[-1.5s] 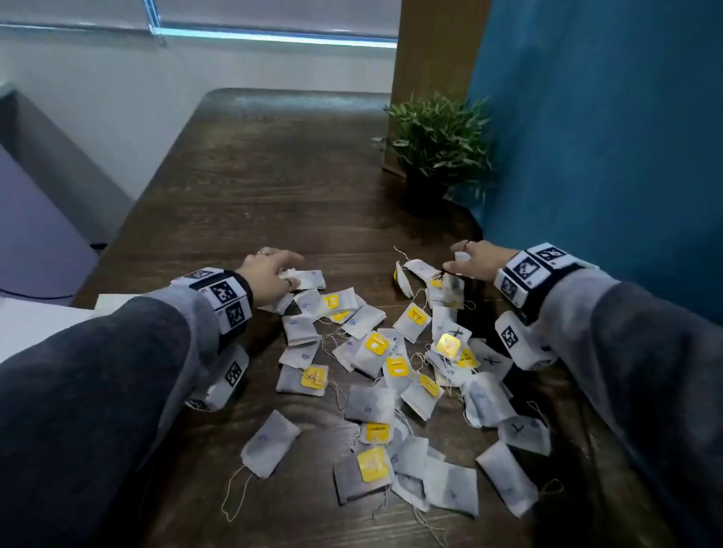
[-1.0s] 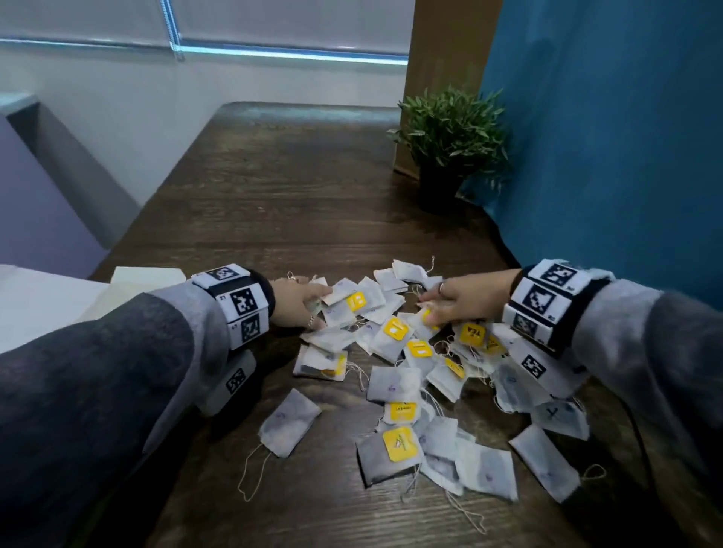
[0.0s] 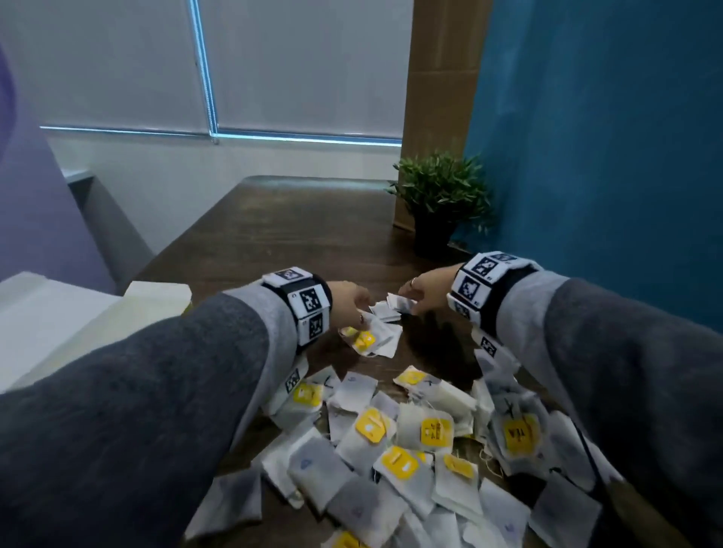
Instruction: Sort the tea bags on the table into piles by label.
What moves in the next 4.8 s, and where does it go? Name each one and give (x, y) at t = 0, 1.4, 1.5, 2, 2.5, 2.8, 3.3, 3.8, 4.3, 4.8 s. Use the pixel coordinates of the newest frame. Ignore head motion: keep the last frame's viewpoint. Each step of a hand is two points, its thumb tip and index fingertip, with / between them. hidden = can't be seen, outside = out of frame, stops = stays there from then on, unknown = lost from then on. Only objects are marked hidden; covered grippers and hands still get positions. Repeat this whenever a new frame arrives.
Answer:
stack of white tea bags marked G: hidden (304, 285) (287, 282) (301, 294) (309, 301) (298, 302) (269, 305) (275, 319) (262, 306) (250, 305)
left hand: (360, 321)/(371, 302) (306, 274)/(335, 260) (307, 247)/(331, 254) (317, 263)/(337, 252) (320, 283)/(338, 258) (305, 271)/(331, 265) (268, 297)/(277, 266) (285, 292)/(304, 285) (268, 299)/(254, 262) (254, 299)/(245, 270)
right hand: (409, 310)/(406, 297) (386, 330)/(394, 314) (391, 312)/(399, 296) (398, 269)/(408, 255) (345, 249)/(356, 243) (306, 267)/(308, 266) (362, 359)/(364, 343) (346, 274)/(340, 266) (343, 322)/(338, 311) (344, 330)/(340, 311)

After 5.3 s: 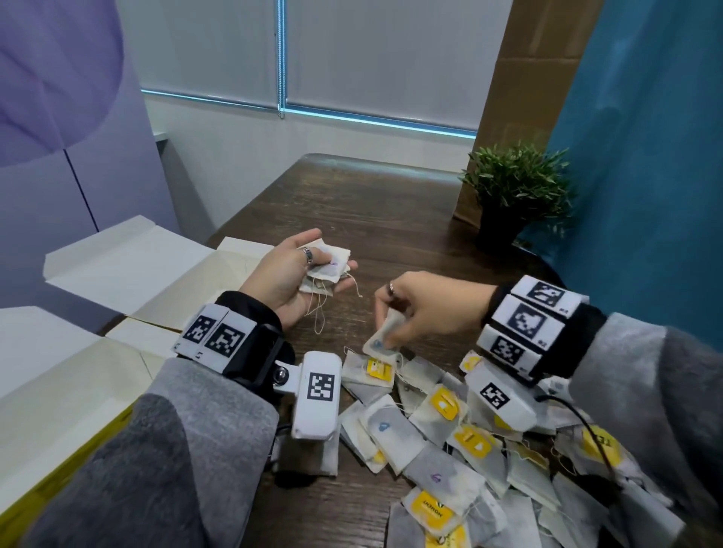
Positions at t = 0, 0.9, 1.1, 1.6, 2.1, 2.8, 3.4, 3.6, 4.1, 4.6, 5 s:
stack of white tea bags marked G: (324, 267) (345, 305) (350, 303) (354, 287) (356, 266) (367, 266) (371, 269) (376, 271) (373, 273) (366, 282) (356, 273)
pair of tea bags with yellow tag: hidden hidden hidden (441, 296) (432, 276) (436, 267) (446, 241) (439, 258) (440, 261) (430, 234) (466, 232)
left hand: (330, 260)/(325, 232) (378, 238)/(399, 290) (392, 275)/(389, 289) (364, 260)/(380, 272) (355, 251)/(362, 247) (390, 267)/(386, 231) (384, 287)/(389, 222) (386, 292)/(393, 224) (381, 292)/(391, 226) (378, 296)/(391, 237) (369, 284)/(380, 228)
right hand: (382, 346)/(381, 334) (420, 281)/(425, 301) (423, 303)/(428, 302) (430, 291)/(435, 289) (424, 270)/(440, 268) (432, 268)/(434, 260) (444, 237)/(440, 225) (396, 260)/(395, 257) (394, 269)/(381, 248) (430, 228)/(427, 224) (473, 222)/(467, 208)

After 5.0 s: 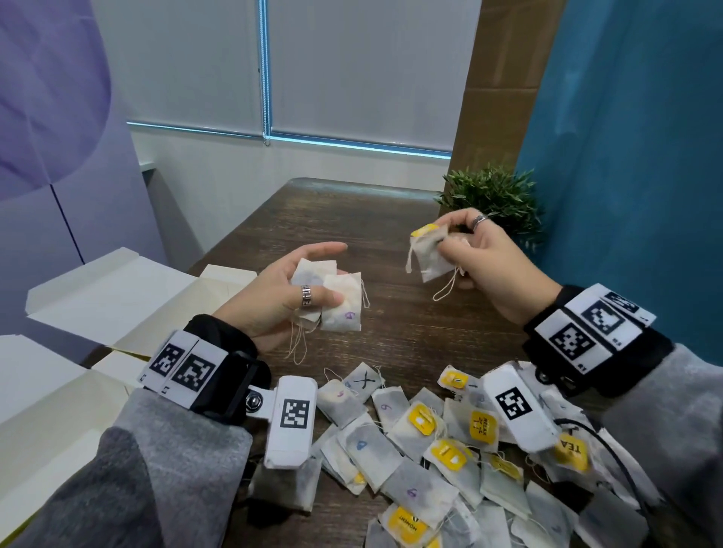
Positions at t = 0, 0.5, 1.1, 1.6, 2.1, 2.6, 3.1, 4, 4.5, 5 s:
stack of white tea bags marked G: (330, 296) (324, 292) (348, 288) (323, 289) stops
pair of tea bags with yellow tag: (434, 252) (468, 282) (499, 321) (498, 321) (500, 324) hidden hidden hidden hidden hidden
yellow-tagged tea bag marked X: (459, 381) (459, 381) (459, 381) (459, 381) (459, 381) (459, 381) (458, 355) (361, 354) (445, 286) (434, 312)
white tea bag marked X: (363, 381) (363, 381) (363, 381) (363, 381) (363, 381) (363, 381) (363, 381) (387, 323) (403, 287) (357, 294)
white tea bag with purple mark: (338, 402) (338, 402) (338, 402) (338, 402) (338, 402) (338, 402) (341, 385) (347, 302) (374, 313) (377, 306)
left hand: (343, 306)/(352, 252) (329, 293)/(329, 251) (342, 288)/(338, 265) (306, 280)/(307, 258) (306, 275)/(307, 264) (352, 371)/(365, 350) (336, 379)/(350, 360) (338, 297)/(350, 274) (354, 310)/(377, 299) (368, 316)/(367, 269)
right hand: (440, 243)/(433, 231) (458, 274)/(452, 273) (500, 300)/(510, 303) (500, 302)/(509, 311) (509, 324)/(510, 316) (434, 362)/(433, 355) (442, 333)/(446, 335) (358, 363)/(369, 352) (409, 287)/(407, 284) (409, 285)/(396, 283)

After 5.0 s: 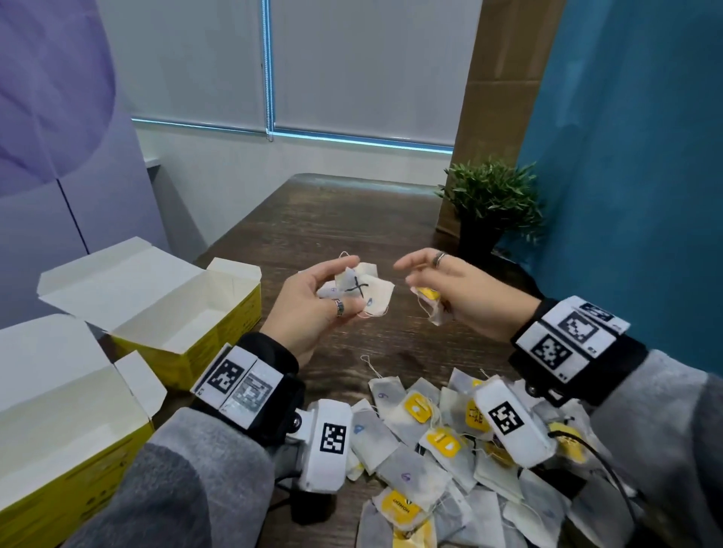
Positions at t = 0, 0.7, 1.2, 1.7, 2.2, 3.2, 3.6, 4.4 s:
yellow-tagged tea bag marked X: (430, 302) (407, 283) (489, 269) (501, 312) hidden hidden hidden hidden
white tea bag marked X: (355, 285) (363, 285) (465, 261) hidden hidden hidden hidden hidden
white tea bag with purple mark: (374, 296) (347, 267) (368, 244) (337, 292) stops
white tea bag marked G: (284, 463) (284, 463) (284, 463) (284, 463) (284, 463) (284, 463) (304, 489) (373, 315)
bunch of white tea bags: hidden hidden hidden hidden (370, 437) (406, 333) (413, 342) (435, 294)
left hand: (365, 306)/(365, 260) (372, 305)/(350, 240) (370, 229)/(368, 219) (333, 276)/(326, 261) (342, 344)/(353, 346) (310, 464)/(321, 402) (323, 477)/(332, 402) (356, 300)/(396, 303)
right hand: (406, 276)/(393, 274) (400, 273)/(404, 258) (469, 262)/(475, 251) (479, 289)/(481, 288) (358, 433)/(347, 404) (407, 329)/(405, 329) (413, 336)/(411, 336) (429, 297)/(437, 296)

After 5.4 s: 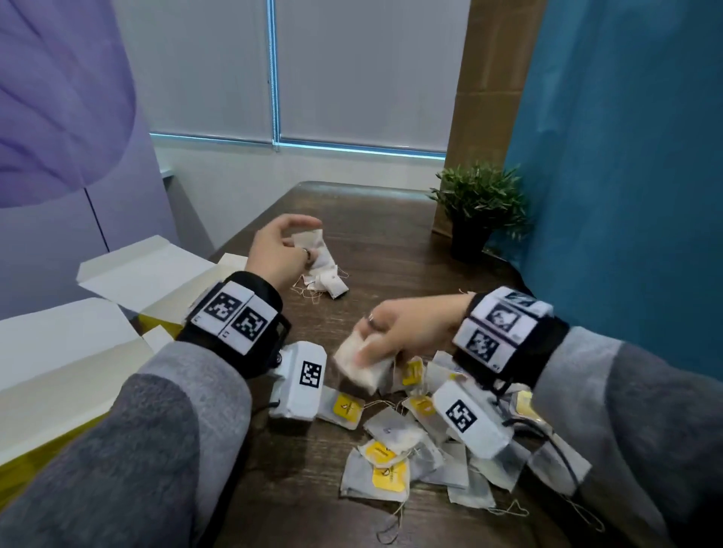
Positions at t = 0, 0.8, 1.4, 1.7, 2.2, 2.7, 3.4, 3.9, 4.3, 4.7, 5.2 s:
white tea bag marked G: (311, 246) (353, 266) (344, 241) (350, 275) (344, 283) (353, 293) (332, 304) (342, 315) (343, 302) (337, 297) (342, 296)
bunch of white tea bags: (361, 362) (382, 299) (387, 272) (389, 268) (380, 355) (398, 279) (391, 347) (385, 300) (432, 291) (408, 294) (394, 256)
tea bag with yellow tag: (341, 408) (382, 306) hidden hidden hidden hidden hidden hidden hidden hidden hidden
left hand: (308, 258)/(322, 226) (366, 274)/(361, 243) (361, 268)/(351, 214) (357, 279)/(356, 252) (331, 291)/(353, 274) (354, 280)/(368, 278) (324, 301)/(350, 296) (371, 297)/(373, 301) (368, 278)/(372, 284) (359, 270)/(359, 278) (356, 268)/(355, 285)
right hand: (356, 361)/(359, 361) (385, 286)/(386, 294) (375, 270)/(384, 263) (374, 268)/(383, 263) (376, 362)/(383, 350) (394, 279)/(402, 270) (378, 346)/(386, 334) (390, 300)/(391, 303) (414, 284)/(413, 285) (387, 296)/(396, 294) (405, 262)/(416, 258)

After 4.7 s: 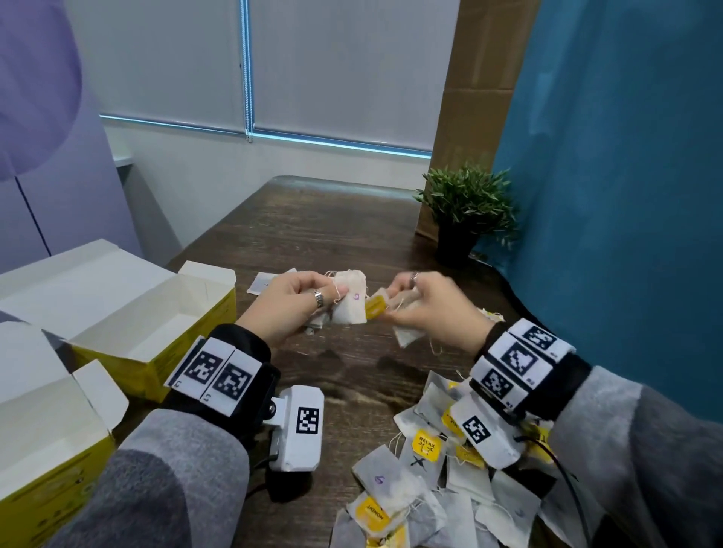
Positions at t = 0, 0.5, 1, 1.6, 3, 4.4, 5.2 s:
white tea bag marked G: (320, 318) (326, 316) (318, 316) (320, 319) (330, 342) (307, 298) (307, 298)
bunch of white tea bags: (401, 314) (387, 272) (369, 295) (420, 298) (393, 312) (488, 321) (488, 321)
tea bag with yellow Relax tag: (445, 414) (445, 414) (445, 414) (445, 414) (445, 414) (445, 414) (449, 392)
left hand: (345, 286)/(345, 295) (341, 283)/(341, 303) (325, 271)/(347, 294) (344, 282)/(349, 301) (374, 313)/(376, 325) (337, 281)/(331, 271) (410, 494)/(415, 442)
right hand: (376, 315)/(387, 312) (398, 277)/(411, 273) (350, 297)/(365, 289) (384, 289)/(392, 296) (372, 320)/(383, 323) (467, 268)/(468, 286) (455, 409)/(472, 384)

